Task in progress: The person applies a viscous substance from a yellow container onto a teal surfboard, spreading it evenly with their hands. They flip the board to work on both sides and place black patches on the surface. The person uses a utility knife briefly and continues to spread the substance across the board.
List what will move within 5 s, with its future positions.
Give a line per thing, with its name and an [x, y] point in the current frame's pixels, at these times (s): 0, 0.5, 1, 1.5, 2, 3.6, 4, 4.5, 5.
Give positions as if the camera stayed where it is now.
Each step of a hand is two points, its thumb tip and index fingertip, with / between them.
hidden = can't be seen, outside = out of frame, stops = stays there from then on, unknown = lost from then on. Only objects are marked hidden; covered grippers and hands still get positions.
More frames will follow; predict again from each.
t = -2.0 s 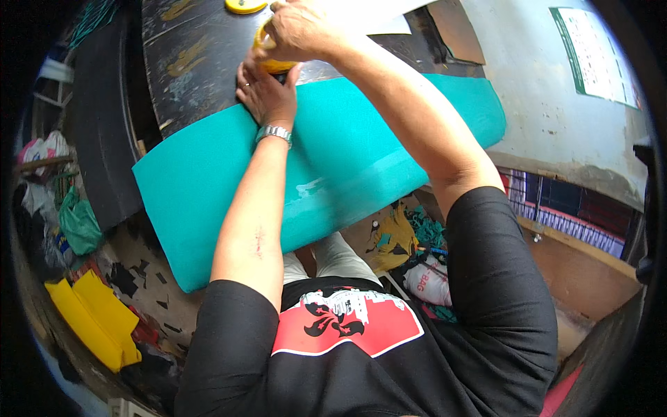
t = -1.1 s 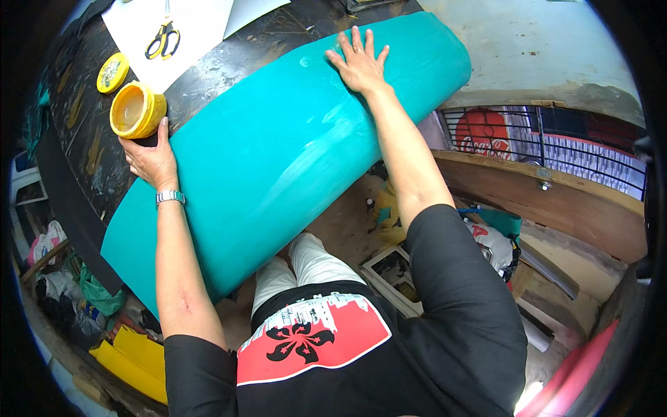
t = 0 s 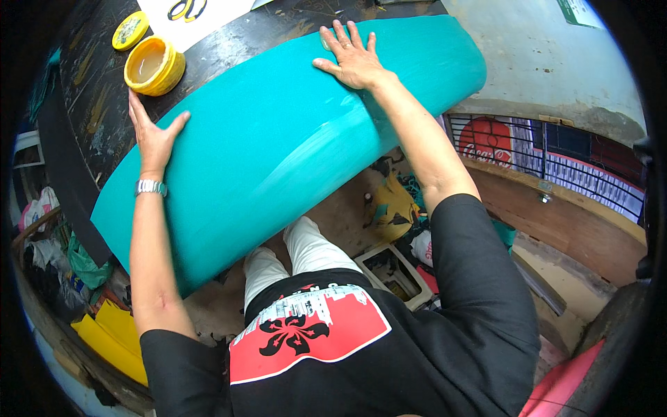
left hand: [186, 106]/[134, 88] [148, 126]/[138, 112] [158, 119]/[143, 107] [164, 121]/[153, 111] [178, 135]/[165, 116] [178, 131]/[161, 115] [175, 126]/[160, 110] [171, 126]/[156, 112] [162, 130]/[148, 115]

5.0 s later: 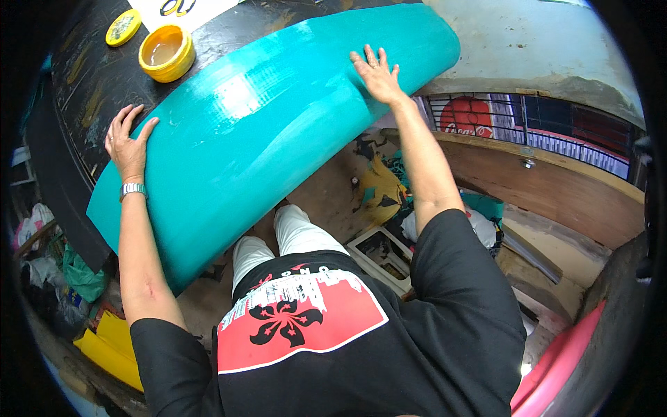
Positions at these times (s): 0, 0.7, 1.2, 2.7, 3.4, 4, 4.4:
right hand: [349, 66]/[351, 55] [326, 102]/[330, 58] [209, 196]/[212, 133] [188, 98]/[227, 94] [302, 132]/[313, 84] [180, 267]/[166, 219] [378, 90]/[375, 64]

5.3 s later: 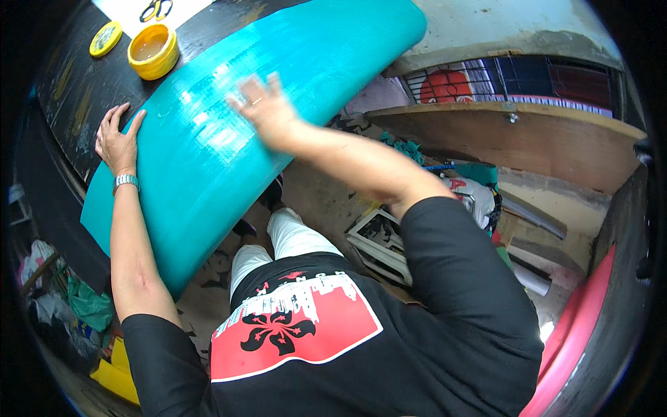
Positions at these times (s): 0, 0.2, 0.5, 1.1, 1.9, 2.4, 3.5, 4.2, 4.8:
teal sheet (surfboard-shaped): [240, 127] [240, 127] [240, 127] [240, 127] [240, 127] [281, 90] [301, 63] [263, 94] [246, 109]
left hand: [142, 114]/[125, 105] [140, 112]/[124, 104] [138, 113]/[122, 104] [133, 115]/[117, 107] [130, 124]/[113, 116] [113, 145]/[99, 133] [227, 66]/[212, 61] [184, 124]/[178, 105] [165, 154]/[144, 133]
right hand: [258, 118]/[230, 99] [202, 192]/[179, 175] [297, 119]/[289, 96] [351, 103]/[340, 69] [394, 43]/[412, 31] [418, 21]/[432, 10] outside [273, 111]/[244, 76] [178, 65]/[174, 42]

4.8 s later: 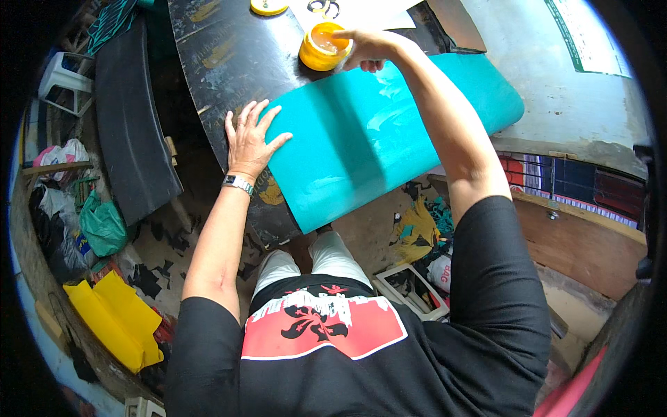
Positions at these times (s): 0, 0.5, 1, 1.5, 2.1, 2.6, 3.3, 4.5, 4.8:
left hand: [289, 136]/[277, 108] [291, 135]/[280, 107] [291, 135]/[279, 107] [285, 135]/[275, 107] [282, 135]/[272, 107] [280, 149]/[264, 114] [283, 150]/[237, 116] [279, 156]/[277, 146] [291, 165]/[280, 145]
right hand: [340, 71]/[337, 47] [317, 63]/[332, 53] [354, 90]/[374, 105] [367, 87]/[390, 71] [368, 91]/[382, 62] [333, 110]/[343, 73] unknown

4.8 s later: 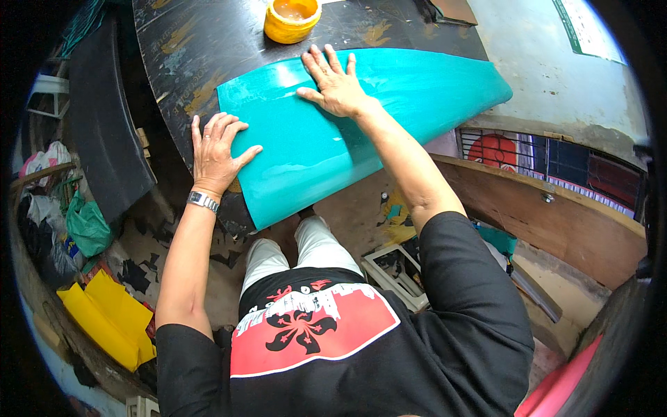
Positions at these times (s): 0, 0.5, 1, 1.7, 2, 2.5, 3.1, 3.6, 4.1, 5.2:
teal sheet (surfboard-shaped): [349, 123] [349, 123] [349, 123] [349, 123] [349, 123] [349, 123] [349, 123] [349, 123] [349, 123] [391, 143]
left hand: [257, 148]/[243, 127] [259, 145]/[244, 124] [261, 142]/[246, 121] [245, 135]/[235, 114] [245, 139]/[233, 116] [252, 140]/[239, 118] [244, 153]/[212, 118] [249, 153]/[211, 117] [241, 148]/[198, 115] [436, 109]/[435, 99]
right hand: [297, 94]/[305, 54] [240, 100]/[237, 68] [319, 44]/[312, 27] [272, 20]/[299, 24] [338, 53]/[319, 55] [340, 102]/[364, 69] [227, 153]/[236, 103] [234, 123]/[237, 74] [241, 165]/[230, 134] [322, 144]/[346, 113]

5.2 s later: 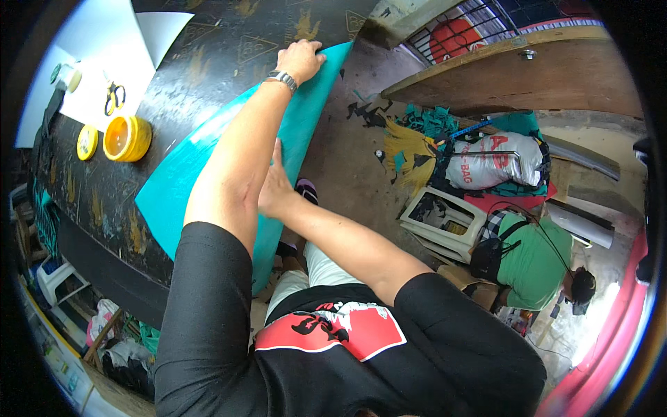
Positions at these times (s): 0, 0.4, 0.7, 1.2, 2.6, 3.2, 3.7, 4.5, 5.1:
teal sheet (surfboard-shaped): [283, 141] [273, 120] [265, 104] [230, 137] [195, 195] stops
left hand: [320, 59]/[316, 49] [309, 26]/[306, 24] outside/[205, 2] [193, 228]/[184, 220] [199, 226]/[191, 213] [196, 226]/[187, 215] [190, 228]/[183, 215] [148, 214]/[145, 207] [149, 213]/[144, 209]
right hand: [229, 194]/[229, 151] [222, 195]/[223, 147] [198, 182]/[190, 138] [204, 174]/[191, 132] [143, 136]/[153, 116] [172, 155]/[187, 143] [204, 186]/[189, 143] [191, 260]/[161, 230] [229, 175]/[225, 130]

